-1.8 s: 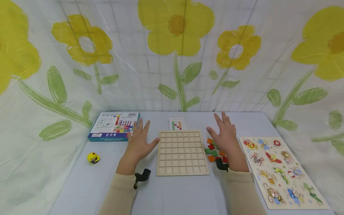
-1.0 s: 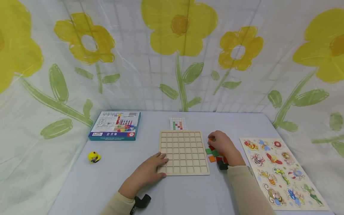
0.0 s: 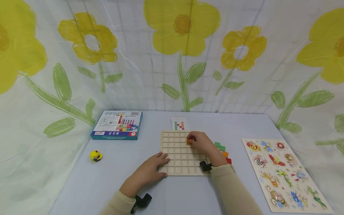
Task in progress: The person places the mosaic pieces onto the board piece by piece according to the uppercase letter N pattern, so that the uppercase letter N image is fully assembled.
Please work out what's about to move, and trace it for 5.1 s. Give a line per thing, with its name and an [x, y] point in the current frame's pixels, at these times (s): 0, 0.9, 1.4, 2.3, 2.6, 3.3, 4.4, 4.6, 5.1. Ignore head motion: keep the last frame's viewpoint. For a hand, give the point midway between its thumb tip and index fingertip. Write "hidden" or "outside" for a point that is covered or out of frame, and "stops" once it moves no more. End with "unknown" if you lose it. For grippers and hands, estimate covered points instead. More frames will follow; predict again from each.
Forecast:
orange square tile: [225, 154] [225, 154] [225, 154] [225, 154] [225, 154] [208, 149] [189, 150] stops
right hand: [186, 140] [185, 143] [189, 139] [223, 154] [223, 155] [207, 149] [188, 149] stops

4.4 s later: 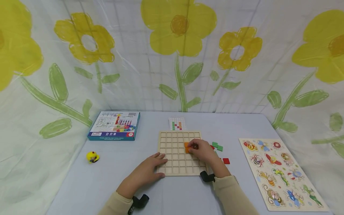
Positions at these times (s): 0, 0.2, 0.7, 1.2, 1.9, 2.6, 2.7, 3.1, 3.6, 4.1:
orange square tile: [211, 159] [211, 159] [211, 159] [211, 159] [212, 159] [205, 154] [202, 153] [189, 152] [188, 156] [188, 156]
right hand: [186, 149] [185, 149] [186, 150] [212, 153] [208, 160] [203, 154] [201, 153] [187, 150] [186, 155] [186, 155]

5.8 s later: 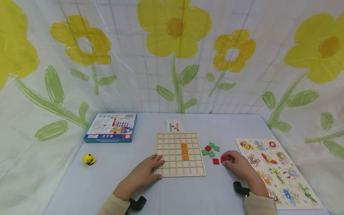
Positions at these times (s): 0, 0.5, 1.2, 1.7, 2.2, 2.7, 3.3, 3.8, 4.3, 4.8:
red square tile: [224, 159] [221, 156] [189, 157] [186, 160] [186, 163] stops
right hand: [220, 161] [218, 157] [188, 156] [184, 159] [183, 162] [183, 163] [196, 155] [214, 159] stops

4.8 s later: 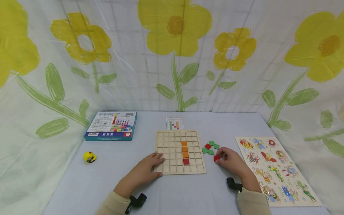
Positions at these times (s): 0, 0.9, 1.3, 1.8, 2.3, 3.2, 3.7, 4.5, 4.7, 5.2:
red square tile: [217, 158] [201, 152] [183, 150] [178, 151] [179, 155] stops
right hand: [214, 159] [198, 153] [181, 151] [175, 151] [176, 154] [181, 150] [207, 143] [206, 145] stops

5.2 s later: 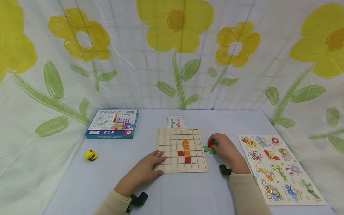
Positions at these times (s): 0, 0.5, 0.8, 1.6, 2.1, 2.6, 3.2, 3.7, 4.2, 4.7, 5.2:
red square tile: [210, 144] [211, 146] [210, 145] [184, 143] [173, 144] [173, 147] stops
right hand: [208, 144] [209, 145] [209, 144] [182, 142] [171, 144] [171, 147] [171, 147] [185, 136] [217, 142] stops

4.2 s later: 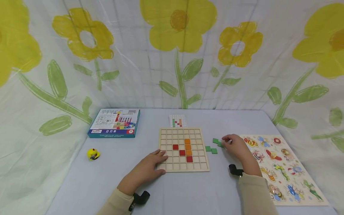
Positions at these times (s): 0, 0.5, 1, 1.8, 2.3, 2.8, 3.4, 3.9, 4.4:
green square tile: [220, 145] [220, 144] [220, 143] [188, 140] [171, 137] [170, 139] stops
right hand: [219, 142] [218, 145] [218, 143] [186, 138] [169, 136] [167, 138] [166, 141] [170, 139] [210, 136]

